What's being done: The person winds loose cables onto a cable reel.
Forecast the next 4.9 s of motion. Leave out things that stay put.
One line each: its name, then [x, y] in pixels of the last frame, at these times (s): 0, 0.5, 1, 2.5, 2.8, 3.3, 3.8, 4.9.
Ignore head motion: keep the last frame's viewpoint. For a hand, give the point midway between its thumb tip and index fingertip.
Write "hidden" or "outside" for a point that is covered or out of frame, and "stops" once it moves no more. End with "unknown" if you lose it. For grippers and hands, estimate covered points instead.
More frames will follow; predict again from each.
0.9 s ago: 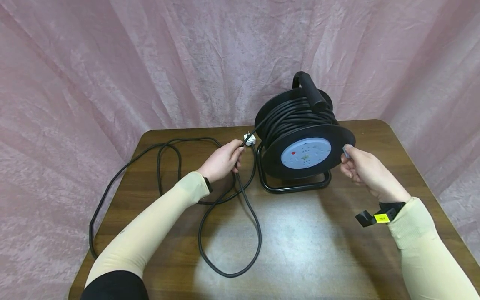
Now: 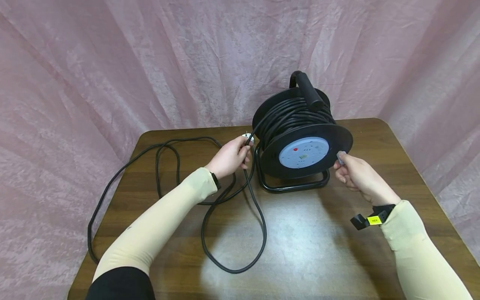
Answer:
black cable with white plug: [199, 178] [198, 177] [198, 177] [194, 175] [193, 174] [192, 174] stops
left hand: [248, 147] [249, 155] [248, 153] [248, 157] [247, 158] [247, 160] [252, 159] [251, 168]
right hand: [333, 162] [330, 165] [326, 169] [312, 177] [310, 179] [306, 181] [304, 182] [292, 184]

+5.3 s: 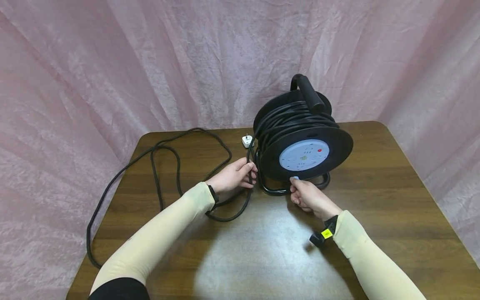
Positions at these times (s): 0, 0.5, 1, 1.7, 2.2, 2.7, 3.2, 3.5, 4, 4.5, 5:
left hand: [252, 168] [252, 168] [250, 176] [247, 164] [254, 164] [250, 167] [248, 168] [246, 172] [246, 165] [243, 162] [240, 163]
right hand: [289, 186] [284, 186] [278, 185] [274, 184] [271, 183] [267, 179] [264, 176] [263, 171] [265, 165] [273, 158] [281, 153]

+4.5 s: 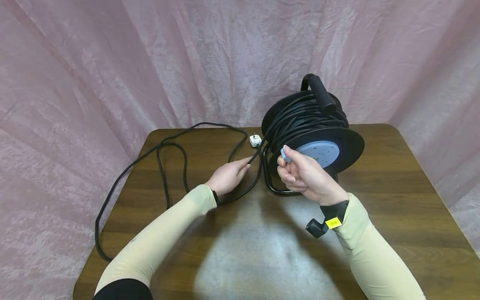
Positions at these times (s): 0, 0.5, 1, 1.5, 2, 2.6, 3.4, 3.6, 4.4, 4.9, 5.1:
left hand: [250, 161] [247, 162] [248, 160] [250, 159] [250, 162] [254, 162] [255, 160] [255, 161] [258, 166] [248, 146] [250, 143]
right hand: [281, 158] [290, 153] [310, 147] [324, 144] [331, 145] [342, 147] [348, 151] [349, 152] [347, 164] [342, 170] [342, 171]

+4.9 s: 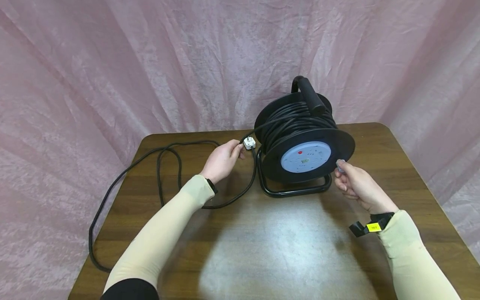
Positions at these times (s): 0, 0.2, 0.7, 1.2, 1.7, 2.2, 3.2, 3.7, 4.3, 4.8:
left hand: [241, 149] [243, 146] [253, 153] [252, 157] [247, 159] [247, 164] [248, 160] [248, 152] [245, 155] [237, 160]
right hand: [335, 171] [334, 172] [328, 176] [324, 178] [319, 180] [314, 183] [304, 186] [301, 187] stops

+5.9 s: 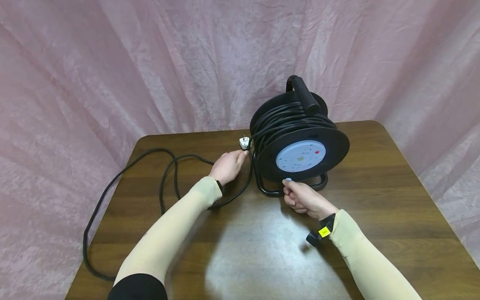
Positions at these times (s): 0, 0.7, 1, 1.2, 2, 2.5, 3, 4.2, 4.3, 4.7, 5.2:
left hand: [244, 157] [240, 159] [241, 161] [241, 161] [235, 162] [232, 160] [230, 161] [228, 164] stops
right hand: [283, 189] [277, 188] [271, 187] [269, 187] [266, 185] [261, 182] [259, 178] [264, 163] [265, 162] [270, 158] [279, 153]

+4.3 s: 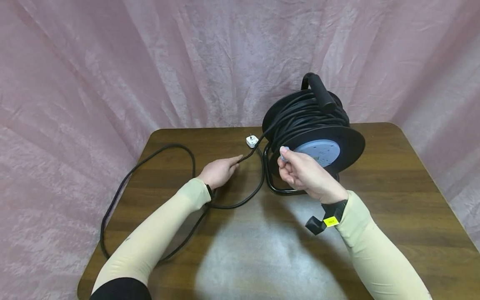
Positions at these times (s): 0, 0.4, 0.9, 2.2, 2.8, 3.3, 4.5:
left hand: [239, 161] [238, 160] [236, 162] [237, 159] [239, 155] [245, 157] [250, 164]
right hand: [278, 159] [283, 156] [293, 151] [318, 145] [330, 143] [341, 145] [352, 156]

